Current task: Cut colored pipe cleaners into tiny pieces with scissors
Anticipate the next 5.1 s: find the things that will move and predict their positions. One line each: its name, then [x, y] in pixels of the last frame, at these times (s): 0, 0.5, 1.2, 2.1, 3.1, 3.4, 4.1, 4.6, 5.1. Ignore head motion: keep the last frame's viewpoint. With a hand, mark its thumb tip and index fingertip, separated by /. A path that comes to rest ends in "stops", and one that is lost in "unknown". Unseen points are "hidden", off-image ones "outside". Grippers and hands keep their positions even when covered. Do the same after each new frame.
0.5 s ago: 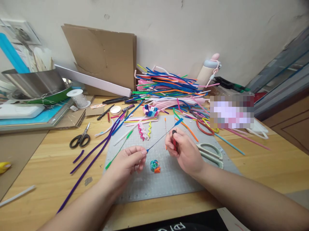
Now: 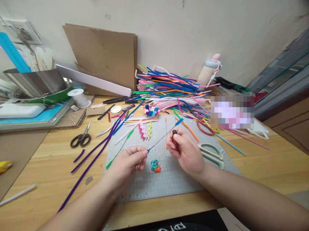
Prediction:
blue pipe cleaner with bare wire middle: [162, 137] [158, 135] [155, 138] [157, 138] [162, 135] [167, 140] [166, 138] [162, 139] [151, 151]
red and black lighter: [177, 142] [177, 142] [174, 145] [174, 142] [169, 148] [168, 150] [170, 148] [169, 148] [162, 153]
left hand: [149, 150]/[145, 157] [146, 148]/[143, 153] [138, 157]/[140, 158] [140, 157]/[143, 159] [149, 149]/[145, 162] [155, 153]/[149, 167] [157, 156]/[157, 162] [157, 158]/[155, 166] [149, 150]/[149, 148]
right hand: [172, 134]/[174, 139] [175, 131]/[176, 140] [171, 133]/[171, 142] [171, 131]/[174, 141] [154, 151]/[153, 149] [154, 154]/[154, 154] [156, 151]/[157, 152] [157, 150]/[154, 152] [152, 161]/[156, 161]

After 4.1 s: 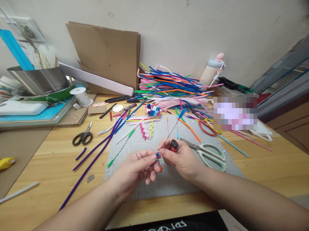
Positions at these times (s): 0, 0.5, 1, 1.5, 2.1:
blue pipe cleaner with bare wire middle: [168, 137] [164, 138] [153, 150] [141, 145] [138, 145]
red and black lighter: [173, 148] [172, 147] [165, 152] [165, 146] [167, 153]
left hand: [159, 155]/[159, 162] [160, 158]/[157, 166] [152, 149]/[151, 148] [143, 142]/[141, 145] [140, 140]/[136, 144]
right hand: [158, 151]/[159, 152] [160, 150]/[156, 152] [154, 160]/[158, 161] [162, 151]/[160, 145] [202, 151]/[205, 152]

